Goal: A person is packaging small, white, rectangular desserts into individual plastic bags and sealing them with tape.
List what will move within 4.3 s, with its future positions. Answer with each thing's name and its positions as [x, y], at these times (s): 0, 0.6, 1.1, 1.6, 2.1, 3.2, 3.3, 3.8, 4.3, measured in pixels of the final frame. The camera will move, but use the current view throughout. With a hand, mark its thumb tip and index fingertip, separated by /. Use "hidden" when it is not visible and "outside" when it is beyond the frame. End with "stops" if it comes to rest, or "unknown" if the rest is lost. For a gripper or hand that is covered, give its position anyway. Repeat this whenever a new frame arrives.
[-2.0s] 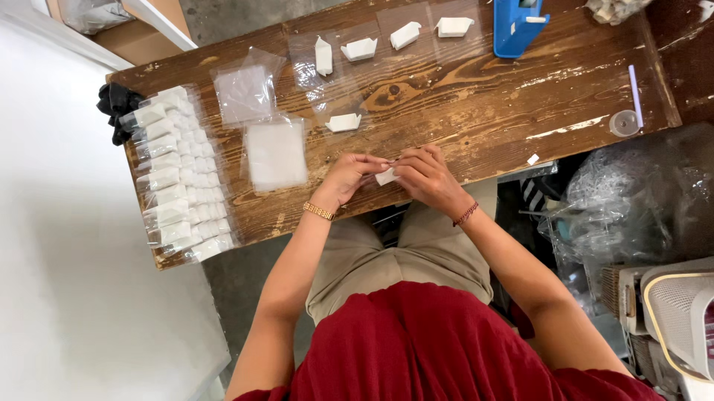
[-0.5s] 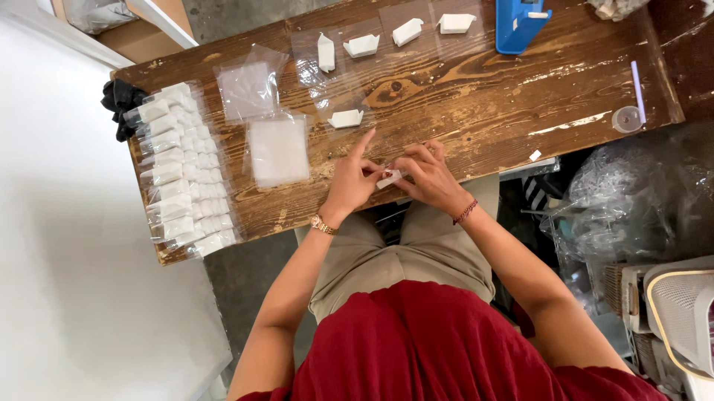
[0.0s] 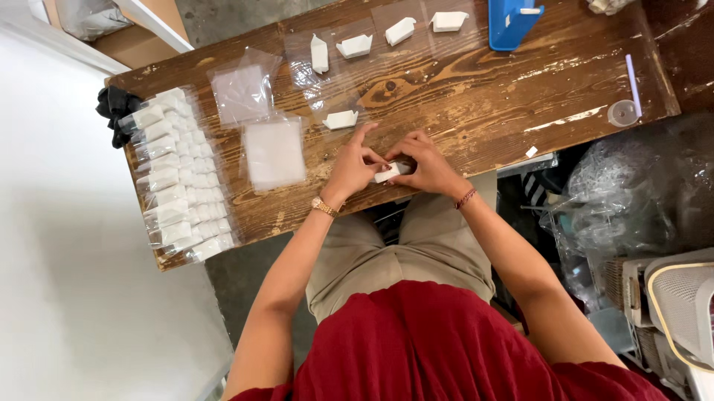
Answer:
left hand: [386, 171]/[382, 125] [382, 192]/[385, 163] [387, 184]/[387, 172] [390, 179]/[389, 178] [386, 170]/[384, 176] [387, 172]/[386, 165] [388, 175]/[386, 166] [385, 167]/[384, 170] [378, 167]/[379, 174]
right hand: [390, 185]/[389, 154] [390, 176]/[398, 171] [397, 177]/[398, 172] [408, 161]/[403, 151] outside/[533, 11] [435, 97]/[432, 100] [399, 128]/[397, 135] [398, 167]/[403, 173] [394, 168]/[403, 171]

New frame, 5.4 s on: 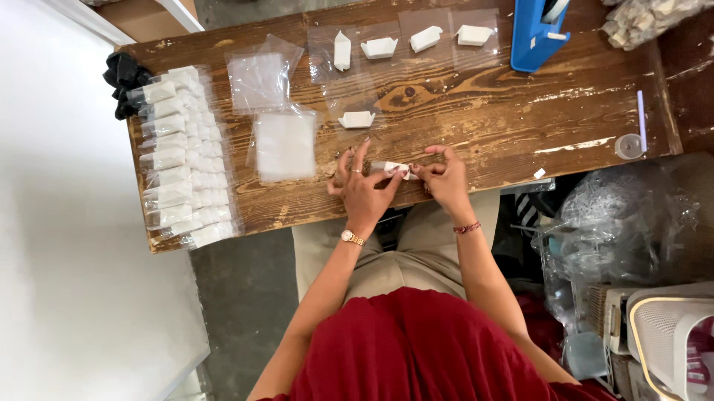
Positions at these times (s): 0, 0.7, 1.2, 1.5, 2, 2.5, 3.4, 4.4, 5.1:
white dessert in clear plastic wrapper: [396, 169] [394, 168] [393, 168] [396, 169] [398, 167] [342, 151] [156, 173] hidden hidden
white dessert in clear plastic wrapper: [357, 119] [357, 119] [357, 119] [357, 119] [357, 119] [357, 119] [357, 119] [357, 118] [374, 177]
left hand: [401, 172]/[392, 175] [395, 167]/[389, 170] [394, 170]/[364, 148] [371, 162]/[341, 141] [338, 171]/[323, 155] [315, 180]/[307, 170] [311, 191]/[309, 192] [361, 166]/[345, 137] [383, 222]/[367, 191]
right hand: [416, 167]/[428, 151] [412, 167]/[425, 156] [411, 167]/[424, 156] [414, 166]/[427, 156] [404, 178]/[419, 157] [348, 162]/[351, 145] [163, 184]/[162, 165] [364, 135]/[370, 102] [380, 196]/[388, 169]

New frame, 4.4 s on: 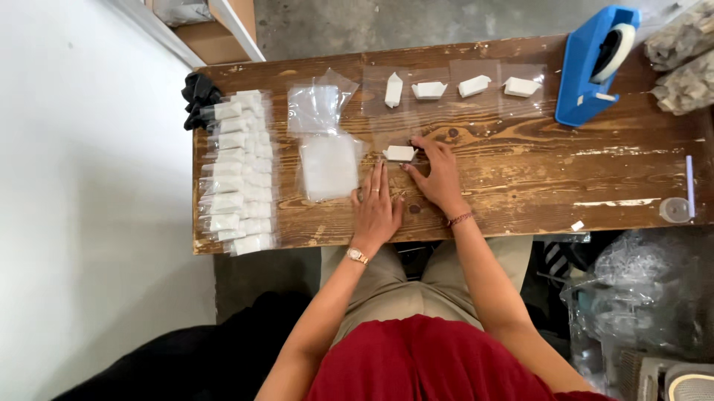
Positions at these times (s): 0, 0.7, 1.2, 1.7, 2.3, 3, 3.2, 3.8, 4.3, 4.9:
white dessert in clear plastic wrapper: [399, 153] [409, 210] [404, 207] [407, 205] stops
left hand: [399, 199]/[388, 170] [415, 255]/[402, 223] [398, 235]/[396, 225] [405, 229]/[401, 204] [408, 217]/[402, 204] [405, 202]/[400, 207] [406, 200]/[398, 208] [404, 204]/[399, 201] [403, 202]/[394, 183] [405, 204]/[402, 194]
right hand: [404, 169]/[414, 141] [414, 229]/[424, 204] [415, 218]/[421, 200] [416, 217]/[412, 191] [401, 245]/[405, 191] [407, 231]/[404, 193] [411, 217]/[403, 194] [409, 201]/[406, 192] [410, 196]/[415, 192] [412, 190]/[417, 182]

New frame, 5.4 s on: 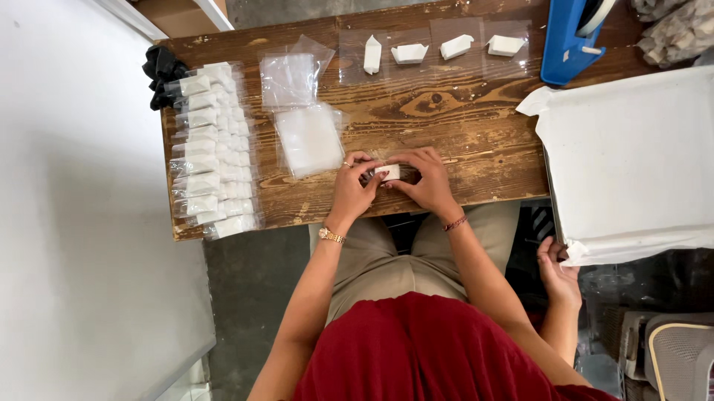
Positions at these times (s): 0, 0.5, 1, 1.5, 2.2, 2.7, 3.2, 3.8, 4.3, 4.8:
white dessert in clear plastic wrapper: [387, 173] [387, 174] [385, 178] [385, 202] [386, 195] [394, 185] [392, 186] [393, 183] stops
left hand: [384, 173]/[382, 164] [373, 168]/[374, 165] [391, 210]/[393, 216] [375, 191]/[393, 205] [390, 186]/[390, 181] [393, 181]/[390, 182] [385, 202]/[388, 185] [387, 187]/[391, 185] [393, 188]/[395, 182] [388, 187]/[393, 180]
right hand: [386, 180]/[390, 160] [388, 184]/[390, 165] [386, 187]/[387, 168] [389, 212]/[386, 194] [392, 203]/[396, 170] [395, 196]/[397, 176] [395, 196]/[399, 183] [561, 76]/[586, 60] [597, 41]/[589, 55] [576, 75]/[570, 81]

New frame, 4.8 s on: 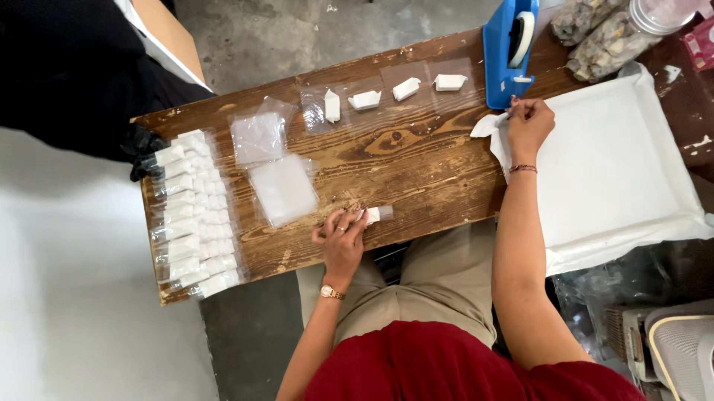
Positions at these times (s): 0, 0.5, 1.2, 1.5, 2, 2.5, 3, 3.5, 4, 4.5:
left hand: [362, 223]/[367, 215] [364, 224]/[369, 219] [363, 225]/[339, 200] [364, 224]/[334, 201] [357, 226]/[346, 203] [357, 226]/[348, 202] [368, 226]/[353, 204] [372, 221]/[354, 207] [358, 225]/[359, 213] [343, 227]/[349, 202]
right hand: [517, 98]/[513, 105] [524, 100]/[520, 103] [366, 200]/[366, 207] [369, 213]/[377, 217] [371, 216]/[381, 214] [373, 218]/[384, 201] [374, 210]/[382, 192] [382, 214]/[393, 214] [387, 205]/[388, 203] [374, 225]/[370, 206]

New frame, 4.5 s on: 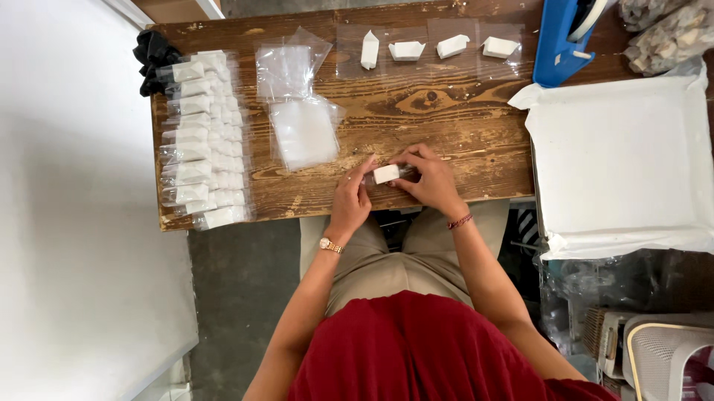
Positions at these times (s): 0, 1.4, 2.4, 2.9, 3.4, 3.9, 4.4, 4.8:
white dessert in clear plastic wrapper: [386, 174] [389, 168] [390, 168] [389, 167] [389, 167] [392, 170] [385, 176] [360, 181]
left hand: [362, 180]/[374, 154] [374, 177]/[379, 161] [375, 176]/[379, 162] [376, 177]/[380, 161] [376, 176]/[380, 161] [388, 184]/[389, 162] [385, 185]/[382, 169] [360, 191]/[353, 176]

